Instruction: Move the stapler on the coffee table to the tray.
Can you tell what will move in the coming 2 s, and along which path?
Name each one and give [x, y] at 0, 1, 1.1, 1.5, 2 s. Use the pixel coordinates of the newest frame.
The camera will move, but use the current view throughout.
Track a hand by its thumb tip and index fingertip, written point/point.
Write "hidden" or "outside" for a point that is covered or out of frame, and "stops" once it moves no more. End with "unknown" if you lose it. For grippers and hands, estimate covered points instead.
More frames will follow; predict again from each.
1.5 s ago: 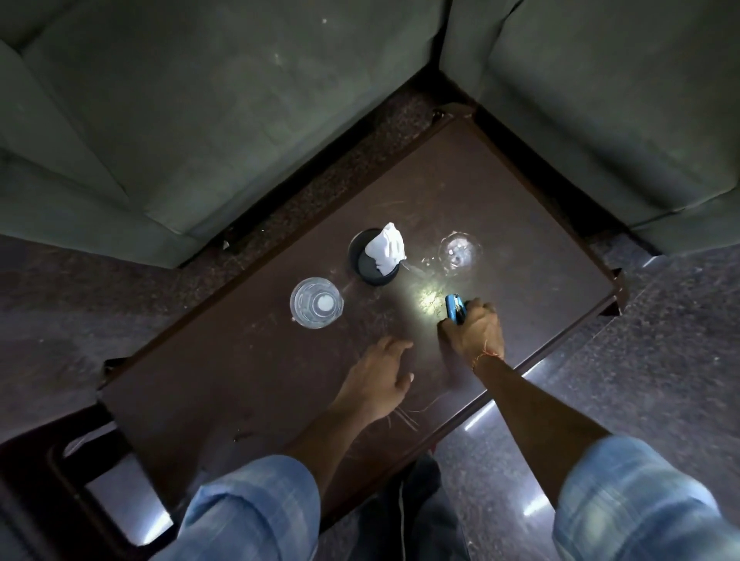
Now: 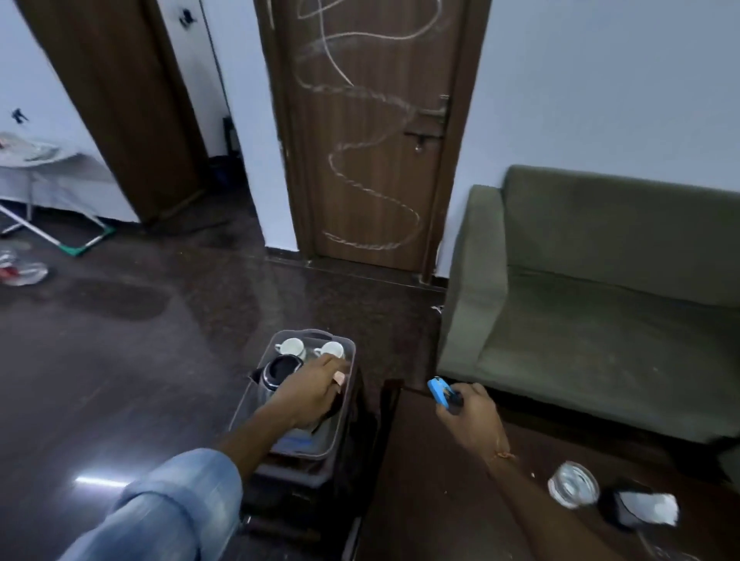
blue stapler: [443, 393] [339, 350] [338, 351] [331, 361] [330, 372]
left hand: [334, 382]/[347, 362] [276, 362]/[286, 344] [280, 360]/[287, 345] [278, 351]/[284, 343] [275, 351]/[281, 346]
right hand: [439, 409]/[447, 395] [338, 358]/[347, 348] [336, 358]/[347, 352] [329, 369]/[342, 362] [324, 372]/[341, 374]

